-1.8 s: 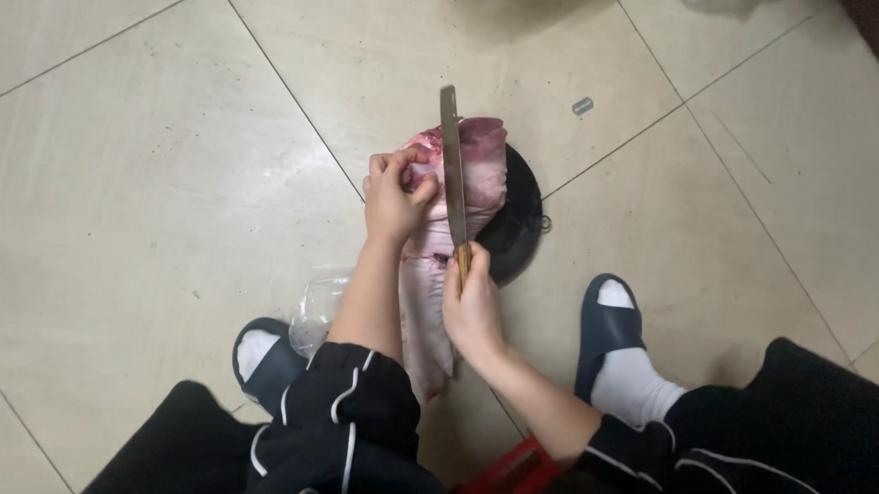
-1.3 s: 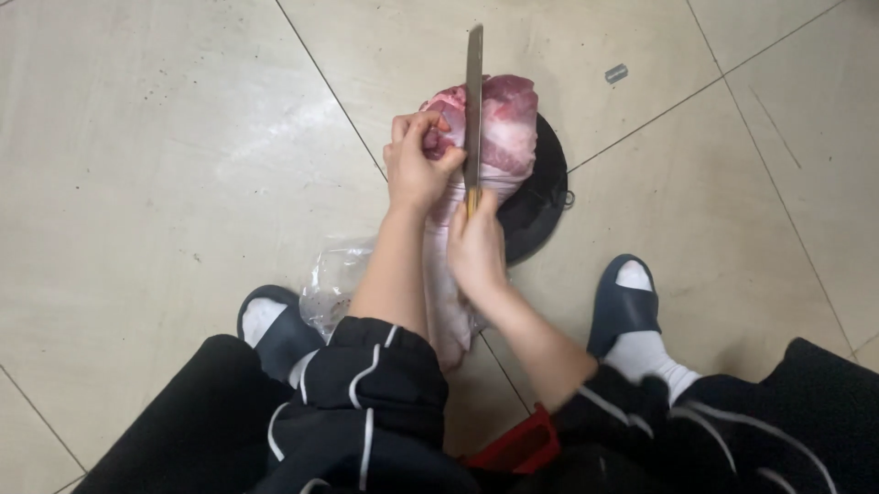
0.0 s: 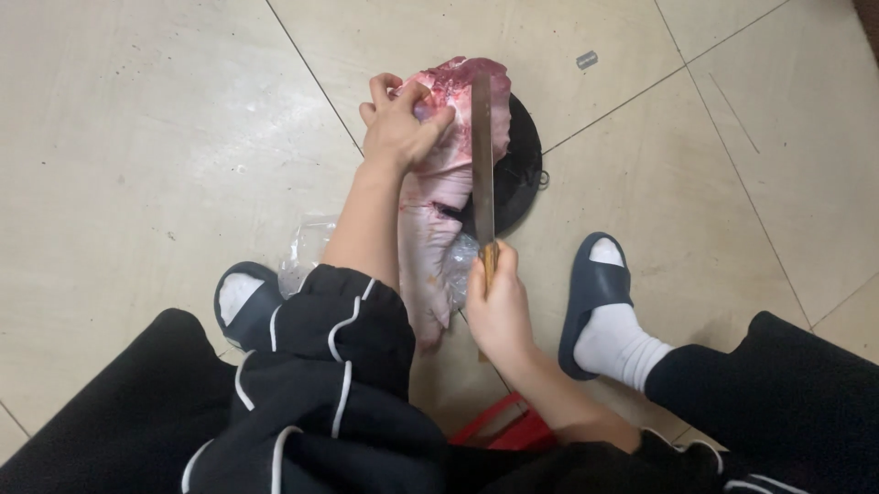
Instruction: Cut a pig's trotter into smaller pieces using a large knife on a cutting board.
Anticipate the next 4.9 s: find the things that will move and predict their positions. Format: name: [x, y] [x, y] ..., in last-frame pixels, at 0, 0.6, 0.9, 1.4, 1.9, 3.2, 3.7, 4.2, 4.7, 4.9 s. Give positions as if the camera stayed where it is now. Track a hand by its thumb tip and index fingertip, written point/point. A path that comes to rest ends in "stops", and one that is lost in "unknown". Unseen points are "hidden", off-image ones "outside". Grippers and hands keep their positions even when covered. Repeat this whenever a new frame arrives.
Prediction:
large wooden-handled knife: [485, 206] [450, 159] [448, 170] [448, 156] [450, 219] [448, 170] [473, 290] [473, 214] [517, 255] [498, 227]
left hand: [442, 112]/[430, 102] [433, 119]/[425, 103] [438, 116]/[424, 101] [431, 111]/[417, 102] [427, 111]/[412, 103] [419, 130]/[408, 112] [406, 132]/[397, 113] [415, 134]/[402, 116] [409, 137]/[397, 124] [406, 140]/[394, 127]
right hand: [480, 266]/[491, 250] [445, 212]/[455, 203] [444, 228]/[452, 217] [443, 207]/[452, 203] [450, 276]/[457, 271] [443, 223]/[452, 222] [479, 342]/[484, 337] [477, 259]/[485, 264] [523, 304]/[521, 282] [509, 263]/[510, 246]

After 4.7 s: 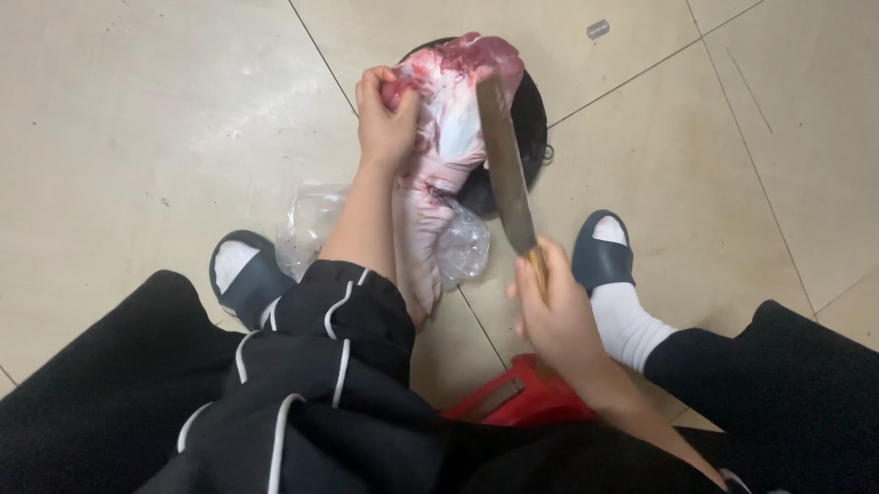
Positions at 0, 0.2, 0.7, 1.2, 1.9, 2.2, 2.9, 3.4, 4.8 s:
large wooden-handled knife: [516, 217] [498, 187] [486, 228] [505, 215] [471, 208] [501, 270] [464, 239] [447, 235] [495, 258]
left hand: [408, 96]/[396, 82] [405, 99]/[392, 85] [404, 102]/[391, 88] [419, 114]/[417, 88] [421, 116]/[396, 111] [407, 109]/[385, 97] [430, 147]/[405, 101] [405, 140]/[396, 101] [426, 137]/[400, 115]
right hand: [521, 266]/[520, 245] [508, 224]/[509, 208] [495, 261]/[504, 262] [505, 241]/[509, 220] [482, 233]/[487, 236] [505, 281]/[518, 294] [468, 267]/[470, 258] [445, 262]/[450, 249] [491, 281]/[498, 292]

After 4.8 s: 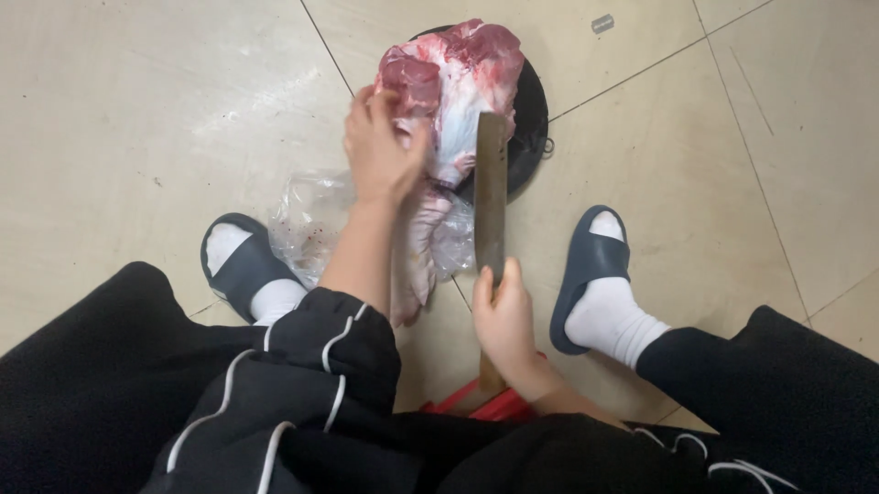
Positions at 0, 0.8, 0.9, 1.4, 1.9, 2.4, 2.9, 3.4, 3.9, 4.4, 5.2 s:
raw pig's trotter: [439, 154] [438, 152] [439, 152] [437, 154] [436, 157] [423, 154] [420, 150] [416, 151] [438, 162] [435, 159] [430, 157]
large wooden-handled knife: [490, 250] [473, 239] [474, 222] [482, 255] [488, 255] [456, 250] [450, 190] [446, 221] [492, 284] [489, 275] [475, 286]
left hand: [424, 124]/[399, 100] [417, 129]/[410, 110] [433, 132]/[417, 115] [435, 137]/[420, 135] [437, 132]/[417, 140] [409, 145]/[412, 131] [400, 154]/[399, 126] [391, 149]/[393, 130] [439, 160]/[396, 130] [432, 145]/[401, 133] [426, 141]/[399, 132]
right hand: [485, 272]/[492, 284] [475, 246]/[476, 257] [475, 230]/[477, 242] [482, 266]/[480, 282] [489, 263]/[487, 281] [456, 259]/[449, 272] [448, 198]/[441, 207] [447, 232]/[439, 239] [492, 291]/[488, 305] [486, 283]/[490, 299] [474, 296]/[479, 302]

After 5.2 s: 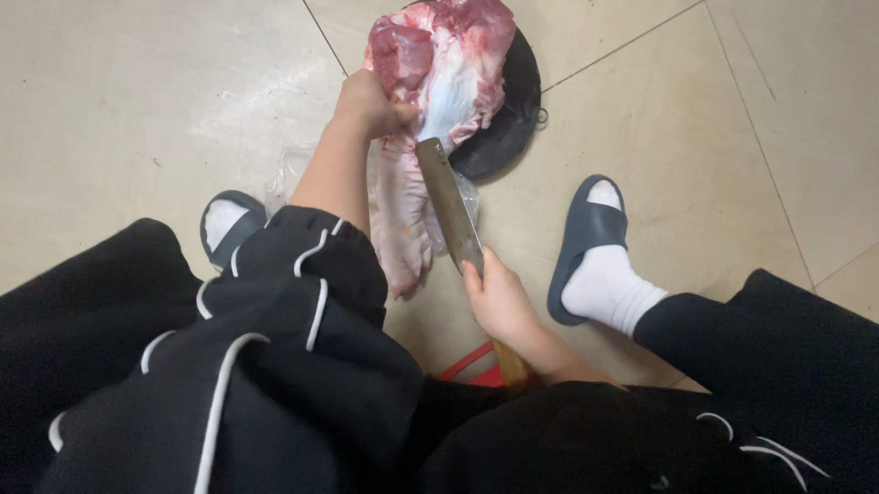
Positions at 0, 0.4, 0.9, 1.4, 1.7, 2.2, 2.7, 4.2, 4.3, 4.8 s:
raw pig's trotter: [420, 132] [414, 134] [412, 133] [408, 128] [405, 125] [428, 134] [432, 132] [417, 104] [416, 103] [428, 112]
large wooden-handled knife: [467, 255] [468, 244] [433, 239] [427, 184] [426, 216] [469, 237] [648, 88] [505, 91] [522, 77] [527, 125]
left hand: [416, 115]/[388, 107] [405, 117]/[391, 125] [410, 112]/[383, 105] [407, 105]/[396, 116] [397, 99]/[398, 116] [411, 129]/[395, 119] [420, 125]/[395, 116] [402, 107]/[394, 92] [403, 103]/[392, 86] [419, 123]/[404, 98]
right hand: [466, 265]/[472, 272] [465, 250]/[469, 263] [430, 244]/[434, 259] [424, 192]/[425, 202] [420, 224]/[421, 235] [461, 241]/[462, 252] [667, 118]/[644, 98] [526, 92]/[460, 99] [551, 73]/[480, 83] [568, 123]/[482, 129]

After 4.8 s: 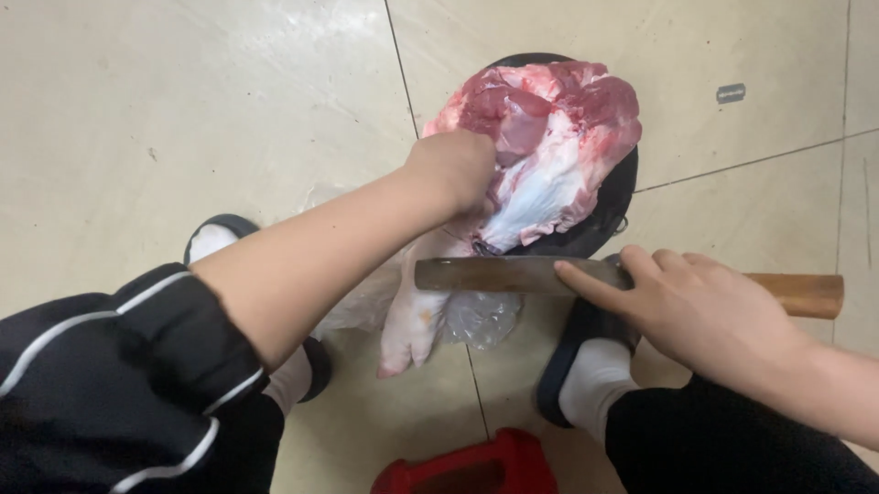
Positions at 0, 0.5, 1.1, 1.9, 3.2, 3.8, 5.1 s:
large wooden-handled knife: [625, 280] [656, 245] [585, 224] [601, 265] [637, 214] [602, 208] [628, 183]
left hand: [486, 214]/[476, 174] [475, 214]/[455, 182] [436, 175]/[453, 171] [496, 212]/[472, 170] [476, 196]/[453, 196] [479, 201]/[460, 202] [479, 192]/[460, 190]
right hand: [678, 298]/[565, 263] [719, 255]/[609, 230] [626, 239]/[532, 211] [660, 276]/[551, 248] [693, 239]/[589, 208] [630, 221]/[548, 201] [667, 202]/[593, 187]

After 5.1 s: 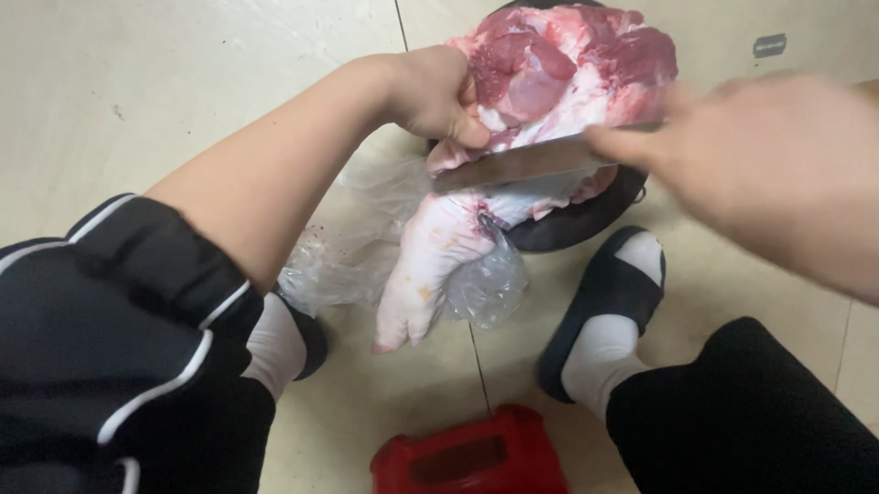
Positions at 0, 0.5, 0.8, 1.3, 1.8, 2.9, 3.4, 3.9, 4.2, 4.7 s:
raw pig's trotter: [505, 151] [510, 142] [516, 153] [449, 292] hidden hidden [551, 230] [523, 174] [515, 146] [539, 147]
large wooden-handled knife: [652, 140] [679, 126] [803, 221] [787, 357] outside hidden outside [701, 453] [669, 293] [792, 68]
left hand: [480, 149]/[459, 146] [482, 137]/[466, 156] [490, 146]/[447, 126] [477, 238]/[497, 196] [573, 248]/[614, 178] [780, 221]/outside outside [546, 135]/outside [552, 74]/outside [580, 34]/outside
right hand: [696, 162]/[610, 145] [763, 137]/[639, 108] [839, 234]/[781, 196] [785, 386]/[770, 373] outside unknown

